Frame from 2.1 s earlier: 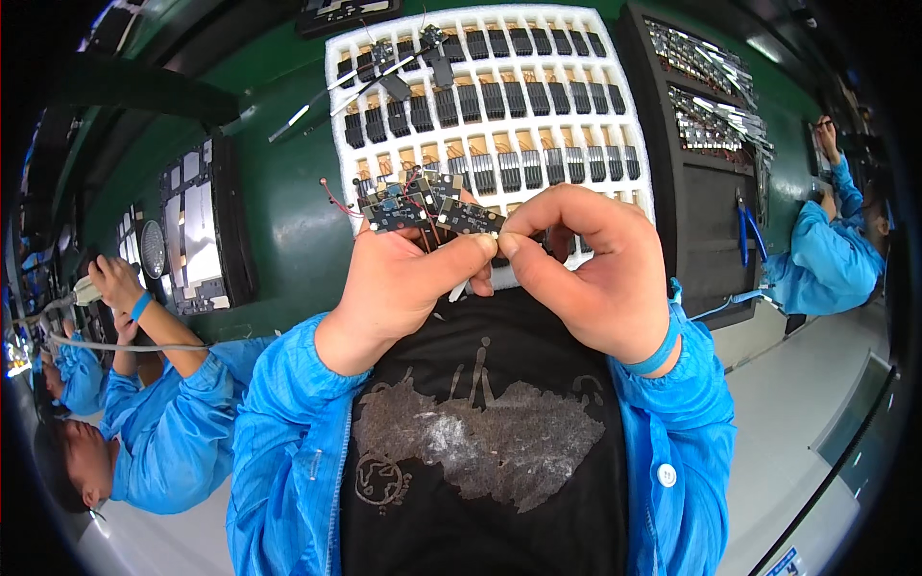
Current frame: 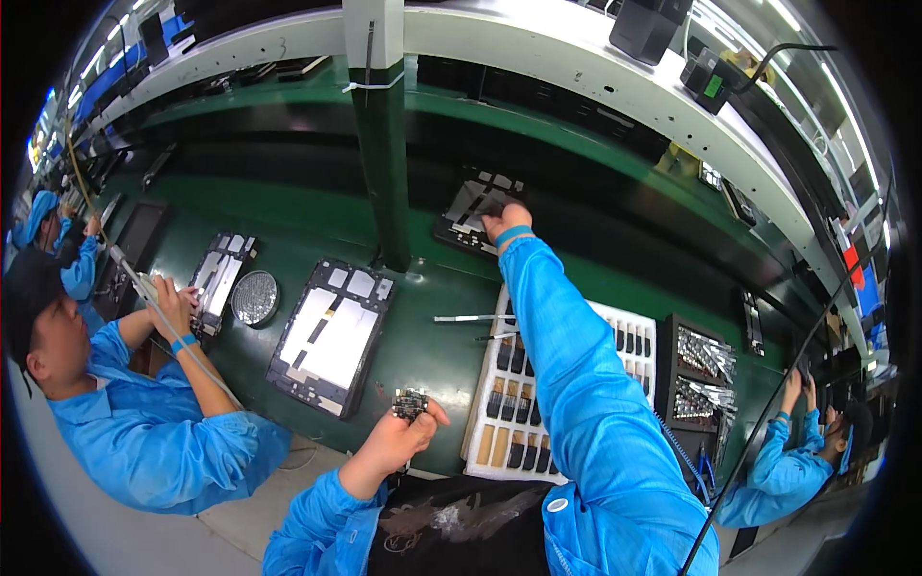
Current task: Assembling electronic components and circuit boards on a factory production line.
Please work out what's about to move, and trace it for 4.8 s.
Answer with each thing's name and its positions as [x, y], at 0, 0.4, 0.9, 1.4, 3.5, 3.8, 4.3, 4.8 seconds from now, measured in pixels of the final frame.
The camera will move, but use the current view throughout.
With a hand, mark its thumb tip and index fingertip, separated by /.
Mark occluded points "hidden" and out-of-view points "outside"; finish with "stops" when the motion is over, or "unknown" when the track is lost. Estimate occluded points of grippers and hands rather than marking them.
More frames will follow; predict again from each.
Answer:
bunch of small black circuit boards with wires: [411, 405] [412, 413] [459, 432] [475, 451] [456, 437] stops
small black circuit board with ribbon cable: [490, 210] [434, 255] [434, 255] [434, 255] hidden hidden hidden hidden
stack of black speaker modules: hidden hidden hidden hidden [556, 419] [555, 414] [576, 396] [574, 404]
left hand: [430, 409]/[442, 419] [425, 418]/[446, 428] [475, 440]/[487, 461] [490, 460]/[487, 474] [474, 443]/[480, 463] [473, 442]/[479, 461] [474, 446]/[480, 464] [467, 449]/[476, 466]
right hand: [497, 196]/[494, 189] [465, 217]/[460, 220] [479, 429]/[461, 432] [498, 449]/[493, 439] [573, 425]/[565, 410] [569, 419]/[569, 408] [581, 398]/[582, 385] [581, 407]/[586, 378]

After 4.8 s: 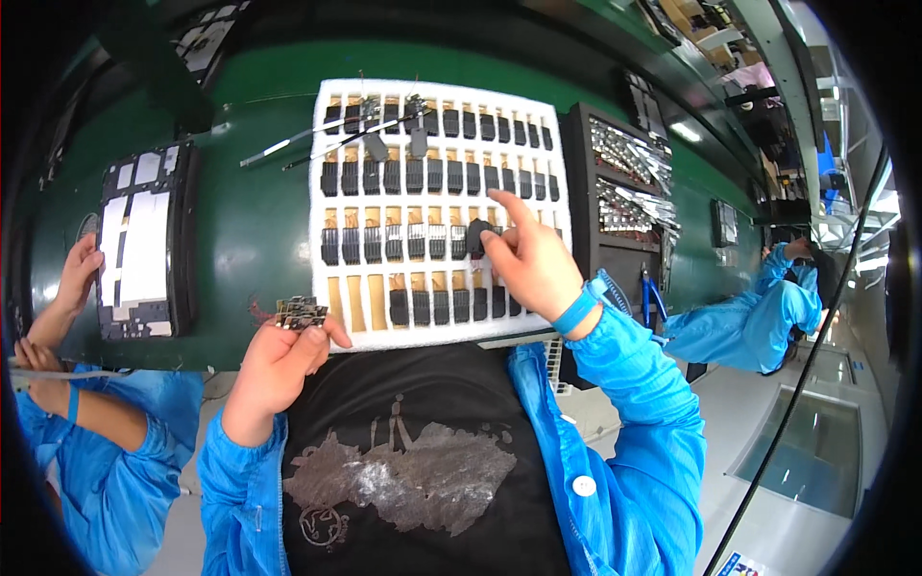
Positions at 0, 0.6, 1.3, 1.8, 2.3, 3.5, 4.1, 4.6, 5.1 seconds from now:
bunch of small black circuit boards with wires: [301, 312] [311, 317] [329, 311] [348, 299] [361, 291] [352, 286] [358, 286] [358, 282] [404, 274]
small black circuit board with ribbon cable: hidden hidden hidden hidden hidden [396, 308] [403, 308] [401, 305] [438, 291]
left hand: [321, 322]/[343, 343] [332, 326]/[351, 348] [342, 322]/[368, 342] [358, 312]/[386, 333] [386, 308]/[413, 309] [410, 319]/[404, 299] [415, 325]/[409, 303] [412, 321]/[408, 300] [445, 318]/[447, 296]
right hand: [491, 242]/[497, 200] [505, 258]/[470, 244] [494, 255]/[481, 234] [498, 258]/[488, 244] [492, 275]/[490, 263] [435, 331]/[433, 325] [435, 323]/[433, 326] [431, 325]/[427, 325] [462, 303]/[462, 310]

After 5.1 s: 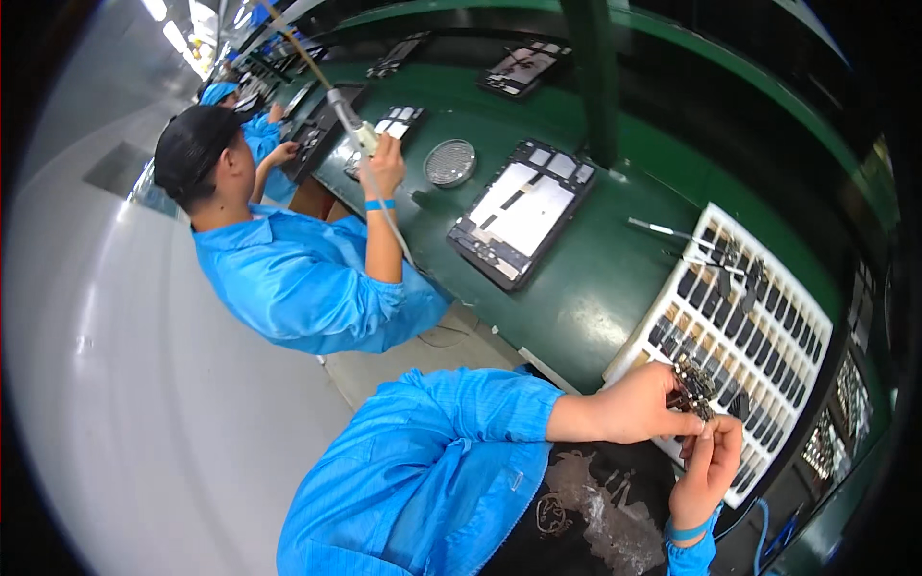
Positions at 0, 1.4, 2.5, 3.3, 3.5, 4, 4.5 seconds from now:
bunch of small black circuit boards with wires: [691, 380] [657, 370] stops
small black circuit board with ribbon cable: [700, 408] [673, 403] stops
left hand: [692, 428]/[703, 415] [671, 416]/[677, 400] [672, 413]/[682, 394] [673, 415]/[683, 393] [677, 417]/[680, 393] stops
right hand: [705, 427]/[702, 431] [690, 427]/[691, 428] [684, 427]/[688, 424] stops

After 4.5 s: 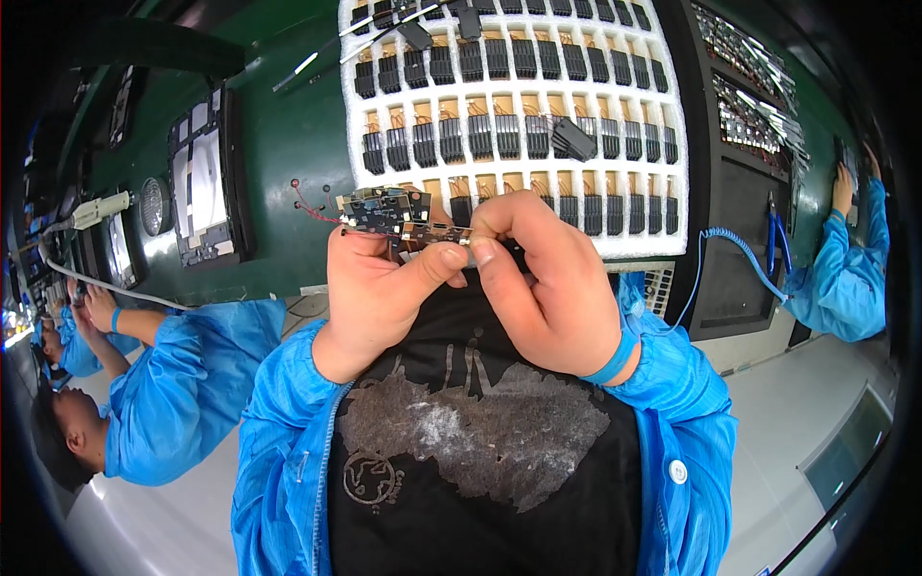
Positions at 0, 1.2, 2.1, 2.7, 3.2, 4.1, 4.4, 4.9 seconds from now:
bunch of small black circuit boards with wires: [383, 210] [386, 210] [388, 215] [403, 213] [406, 199] [374, 159] [279, 157] [263, 190]
small black circuit board with ribbon cable: [439, 233] [436, 235] [439, 246] [448, 240] [401, 246] [204, 326] hidden hidden
black speaker module with wire: [516, 255] [524, 258] [526, 268] hidden hidden hidden [525, 158] outside
left hand: [462, 245]/[447, 218] [462, 253]/[451, 226] [460, 262]/[454, 232] [471, 266]/[471, 227] [453, 255]/[460, 213] [403, 191]/[434, 181] [272, 180]/[334, 186] [265, 200]/[314, 200]
right hand: [484, 251]/[487, 243] [483, 251]/[488, 245] [482, 267]/[485, 256] [497, 266]/[500, 249] [486, 255]/[502, 243] [419, 267]/[430, 261] outside/[520, 28] unknown

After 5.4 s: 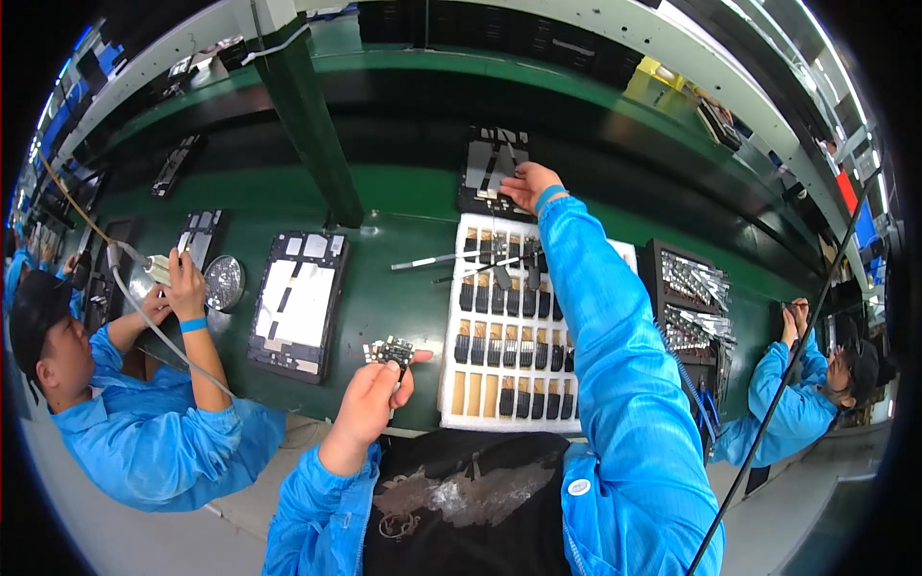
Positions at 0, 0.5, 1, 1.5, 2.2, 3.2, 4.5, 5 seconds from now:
bunch of small black circuit boards with wires: [389, 353] [398, 351] [439, 360] [465, 363] [478, 369] [501, 368] stops
small black circuit board with ribbon cable: [498, 193] [499, 228] stops
left hand: [393, 359]/[421, 371] [403, 358]/[426, 359] [450, 368]/[466, 372] [477, 376]/[494, 379] [490, 382]/[504, 388] [525, 387]/[532, 388] stops
right hand: [522, 164]/[516, 170] [555, 240]/[560, 239] [581, 368]/[581, 353] [583, 369]/[581, 350] [589, 369]/[580, 348] [558, 396]/[554, 387] [545, 404]/[551, 401] [546, 404]/[550, 402]

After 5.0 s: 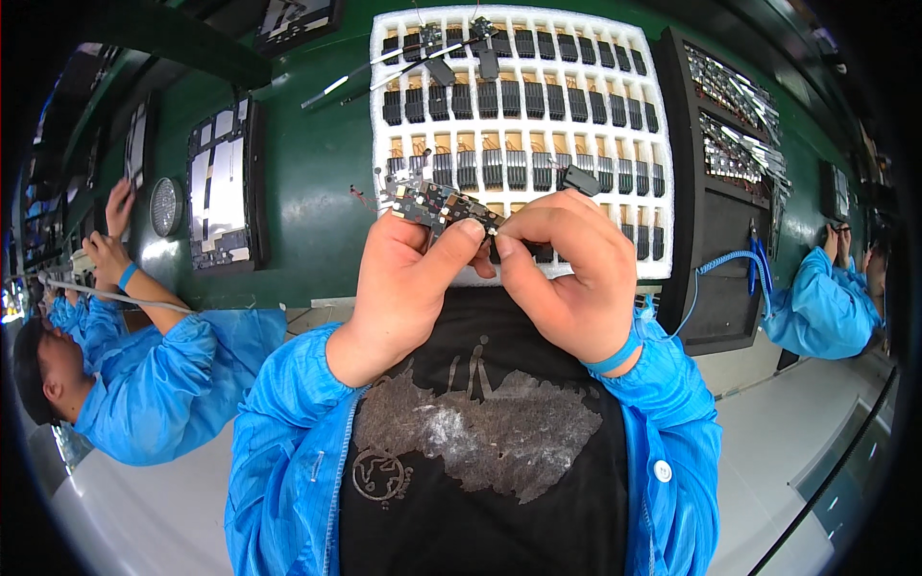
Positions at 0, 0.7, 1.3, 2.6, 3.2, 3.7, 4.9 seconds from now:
bunch of small black circuit boards with wires: [425, 202] [419, 208] [441, 208] [331, 171] [394, 193] [406, 196] [431, 206]
small black circuit board with ribbon cable: [475, 215] [476, 225] [489, 227] [544, 30] [536, 30] stops
small black circuit board with ribbon cable: hidden hidden hidden hidden [421, 201] [434, 206] [470, 220]
black speaker module with wire: [539, 251] [543, 258] hidden [552, 64] [544, 65] stops
black speaker module with wire: hidden hidden hidden hidden hidden [566, 188] [563, 258]
left hand: [471, 219]/[489, 214] [478, 237]/[492, 223] [485, 237]/[497, 227] [335, 181]/[389, 189] [414, 209]/[446, 218] [427, 214]/[458, 223] [463, 230]/[487, 236]
right hand: [511, 243]/[515, 240] [514, 256]/[519, 250] [515, 252]/[521, 232] [570, 35]/[575, 37] [581, 191]/[581, 167] [582, 195]/[584, 185] [528, 253]/[527, 252]

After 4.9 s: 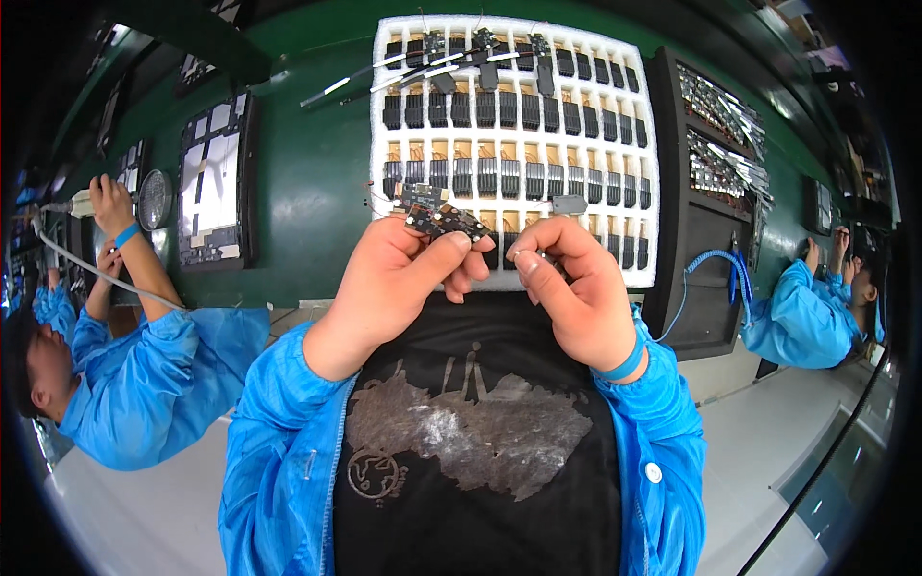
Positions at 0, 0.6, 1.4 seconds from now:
bunch of small black circuit boards with wires: [429, 210] [396, 218] [403, 224]
black speaker module with wire: [555, 265] [524, 260] [525, 262]
left hand: [460, 235]/[482, 241] [456, 241]/[456, 235] [460, 247]/[455, 244]
right hand: [521, 260]/[521, 259] [493, 260]/[493, 260] [489, 261]/[485, 265]

